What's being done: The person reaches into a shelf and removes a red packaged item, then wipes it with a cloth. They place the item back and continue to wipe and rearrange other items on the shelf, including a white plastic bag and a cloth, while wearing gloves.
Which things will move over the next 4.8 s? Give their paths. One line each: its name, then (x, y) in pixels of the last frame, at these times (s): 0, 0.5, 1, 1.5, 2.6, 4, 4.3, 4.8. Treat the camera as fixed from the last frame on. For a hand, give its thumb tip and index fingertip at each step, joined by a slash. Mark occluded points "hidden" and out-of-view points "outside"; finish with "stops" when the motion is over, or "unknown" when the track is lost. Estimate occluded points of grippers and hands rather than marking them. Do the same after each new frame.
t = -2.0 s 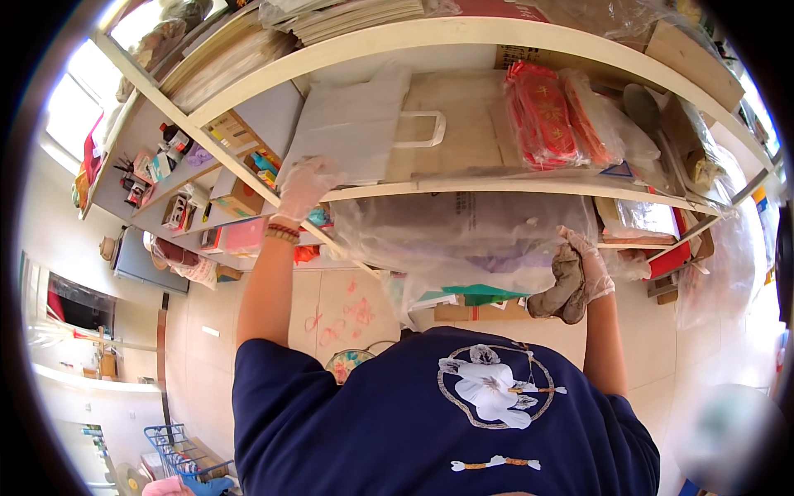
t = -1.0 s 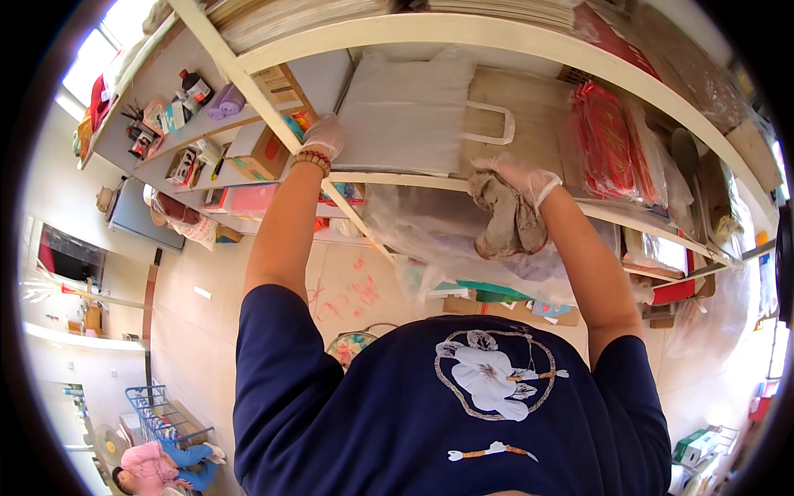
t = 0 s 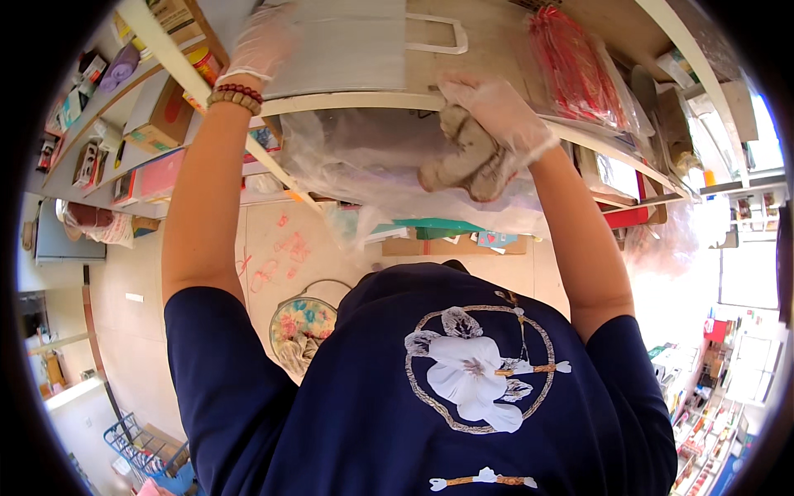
bundle of red packaged insoles: (573, 68) (573, 68) (564, 60) (562, 56) (464, 101) (416, 60) (410, 73) (448, 76)
gray cleaning cloth: (469, 156) (602, 182) (601, 168) (578, 167) (562, 177) (453, 188) (456, 194) (510, 176)
left hand: (287, 48)/(286, 36) (571, 74)/(542, 70) (582, 73)/(563, 79) (580, 81)/(565, 85) (442, 176)/(425, 112) (401, 110)/(411, 87) (405, 128)/(408, 99) (429, 148)/(397, 84)
right hand: (445, 86)/(448, 80) (628, 114)/(620, 109) (591, 95)/(580, 97) (579, 83)/(571, 102) (547, 98)/(552, 72) (442, 109)/(437, 115) (433, 121)/(418, 119) (503, 100)/(487, 102)

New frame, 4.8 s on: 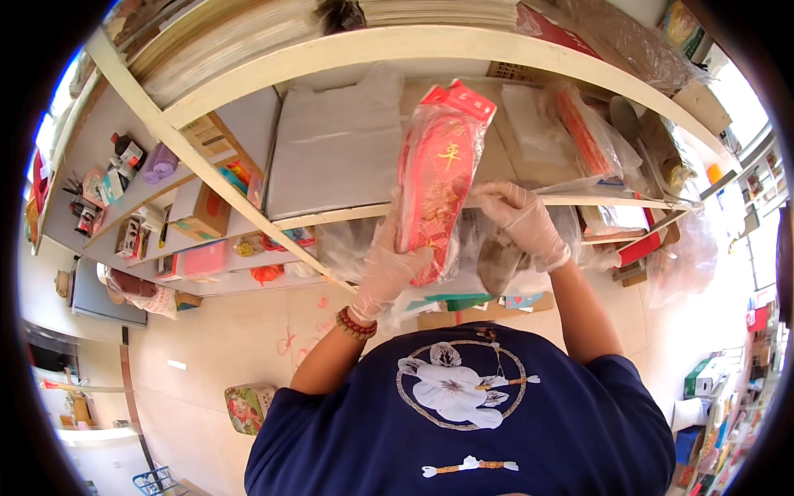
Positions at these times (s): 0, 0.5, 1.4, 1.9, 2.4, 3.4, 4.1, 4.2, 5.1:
bundle of red packaged insoles: (440, 181) (474, 192) (443, 174) (446, 166) (435, 173) (301, 132) (293, 127) (295, 128) (290, 133)
gray cleaning cloth: (501, 258) (524, 212) (496, 247) (479, 269) (478, 268) (508, 264) (520, 266) (527, 263) (605, 208)
left hand: (433, 247)/(403, 195) (434, 262)/(422, 205) (418, 234)/(426, 201) (435, 232)/(401, 175) (441, 201)/(414, 157) (298, 113)/(274, 93) (307, 144)/(312, 122) (317, 140)/(319, 118) (577, 128)/(557, 137)
right hand: (485, 196)/(475, 197) (531, 138)/(533, 130) (440, 178)/(472, 133) (445, 161)/(429, 177) (437, 174)/(420, 180) (486, 198)/(475, 203) (498, 201)/(486, 205) (516, 195)/(502, 198) (586, 151)/(586, 161)

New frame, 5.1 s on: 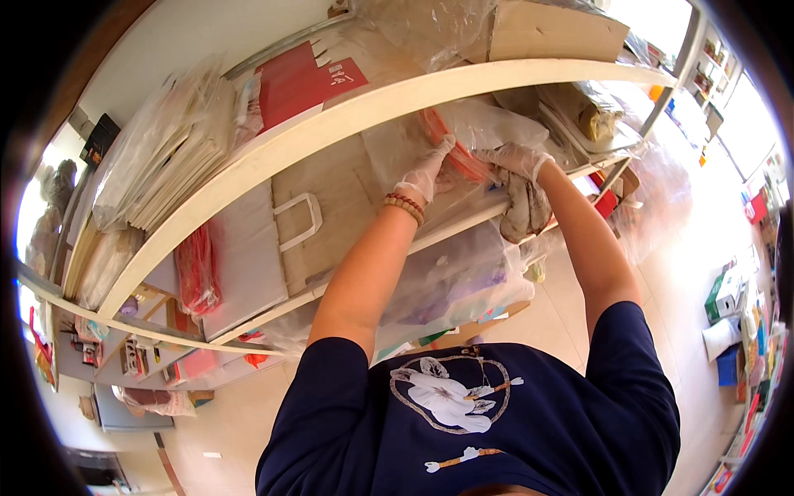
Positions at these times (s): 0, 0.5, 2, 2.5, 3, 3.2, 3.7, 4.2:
gray cleaning cloth: (524, 207) (524, 207) (384, 347) (412, 302) (445, 248) (304, 349) (324, 326) (285, 313)
clear plastic bag of orange-edged white insoles: (455, 146) (442, 147) (288, 288) (304, 302) (302, 303) (311, 283) (308, 288) (295, 286)
left hand: (453, 137)/(444, 153) (441, 142)/(441, 141) (322, 310)/(334, 272) (299, 329)/(328, 289) (300, 315)/(330, 282) (309, 309)/(331, 276) (316, 305)/(340, 279) (286, 292)/(314, 272)
right hand: (477, 156)/(487, 162) (486, 146)/(488, 147) (326, 283)/(334, 263) (355, 251)/(369, 245) (452, 135)/(449, 162) (299, 349)/(282, 307) (302, 260)/(299, 248) (297, 322)/(273, 306)

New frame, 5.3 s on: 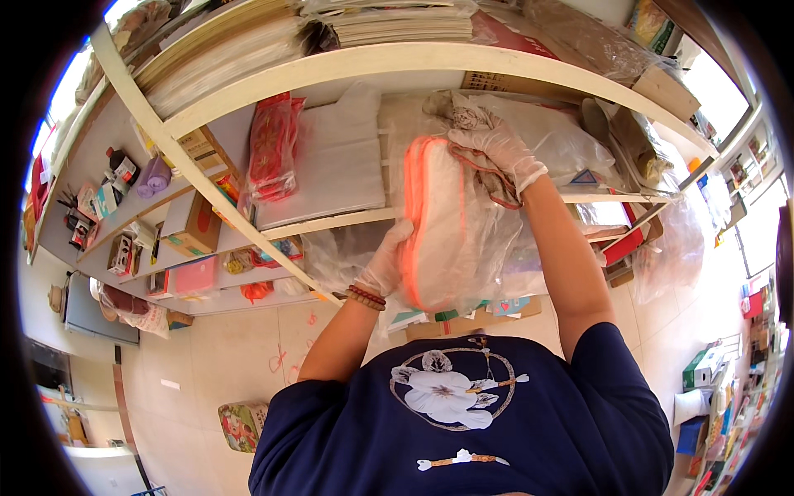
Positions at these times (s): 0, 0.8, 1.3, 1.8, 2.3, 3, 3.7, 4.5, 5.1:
gray cleaning cloth: (471, 139) (502, 148) (434, 170) (436, 208) (538, 180) (534, 240) (537, 209) (559, 230) (603, 227)
clear plastic bag of orange-edged white insoles: (439, 221) (408, 232) (411, 247) (399, 244) (364, 222) (379, 201) (403, 189) (403, 178) (399, 166)
left hand: (411, 225)/(430, 212) (407, 214)/(393, 179) (429, 223)/(409, 178) (415, 229)/(403, 183) (344, 191)/(326, 166) (335, 163)/(318, 151) (366, 137)/(371, 132) (367, 123)/(363, 116) (442, 223)/(439, 180)
right hand: (452, 132)/(454, 118) (489, 132)/(490, 110) (419, 159)/(427, 137) (424, 202)/(420, 163) (543, 137)/(524, 140) (528, 195)/(512, 180) (521, 199)/(513, 164) (535, 215)/(537, 200) (609, 187)/(599, 180)

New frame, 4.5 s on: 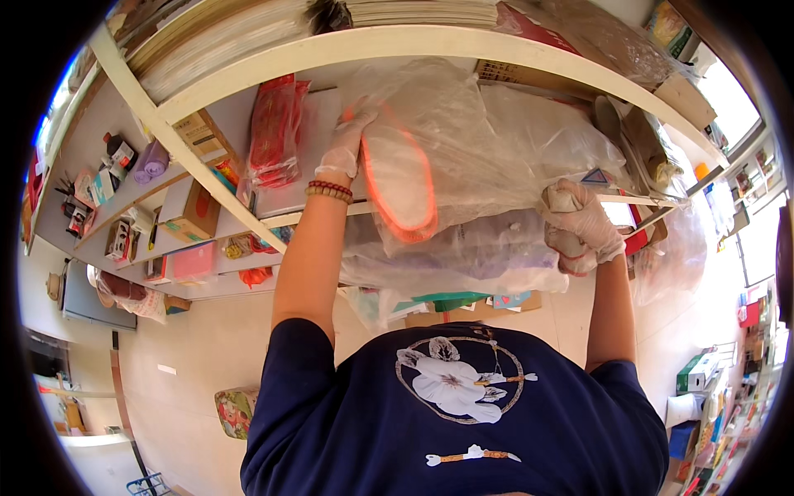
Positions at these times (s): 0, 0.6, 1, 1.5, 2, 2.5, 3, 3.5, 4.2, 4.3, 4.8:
gray cleaning cloth: (568, 229) (611, 228) (583, 156) (437, 173) (446, 130) (455, 111) (441, 119) (407, 88) (424, 125) (396, 126) (368, 221)
clear plastic bag of orange-edged white insoles: (407, 167) (404, 156) (402, 168) (394, 179) (388, 172) (389, 166) (384, 167) (382, 169) (384, 169) (385, 174) (389, 161)
left hand: (371, 110)/(367, 102) (447, 217)/(446, 172) (446, 217)/(454, 205) (449, 229)/(447, 228) (446, 233)/(447, 225) (437, 232)/(451, 216) (429, 238)/(445, 227) (390, 231)/(405, 241) (344, 213)/(369, 230) (344, 213)/(363, 231) (351, 218)/(358, 215)
right hand: (544, 213)/(546, 197) (620, 188)/(608, 179) (646, 159)/(632, 139) (428, 166)/(436, 149) (443, 116)/(450, 106) (451, 121)/(447, 99) (450, 123)/(439, 115) (419, 98)/(414, 74) (423, 113)/(420, 109) (407, 122)/(404, 117) (368, 229)/(348, 202)

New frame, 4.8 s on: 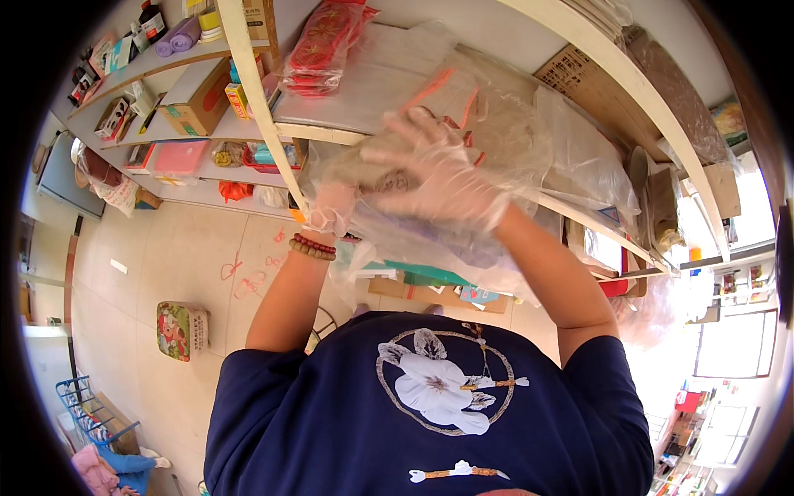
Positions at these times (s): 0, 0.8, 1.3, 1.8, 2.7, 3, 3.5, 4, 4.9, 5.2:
gray cleaning cloth: (403, 161) (494, 209) (409, 162) (527, 144) (438, 152) (434, 159) (451, 158) (490, 205) (622, 193) (451, 190)
clear plastic bag of orange-edged white insoles: (444, 114) (433, 113) (432, 113) (433, 114) (432, 111) (434, 105) (438, 110) (436, 113) (429, 130) (423, 125)
left hand: (381, 154)/(387, 154) (345, 137)/(359, 147) (393, 143)/(418, 150) (402, 143)/(432, 166) (377, 139)/(396, 137) (362, 136)/(381, 144) (362, 126)/(362, 151) (358, 127)/(359, 151) (429, 164)/(432, 194) (412, 176)/(421, 179)
right hand: (400, 170)/(391, 134) (516, 218)/(510, 207) (451, 173)/(442, 147) (577, 89)/(558, 85) (436, 195)/(422, 152) (428, 183)/(410, 148) (463, 189)/(447, 160) (513, 221)/(506, 191) (651, 202)/(658, 169) (463, 207)/(461, 151)

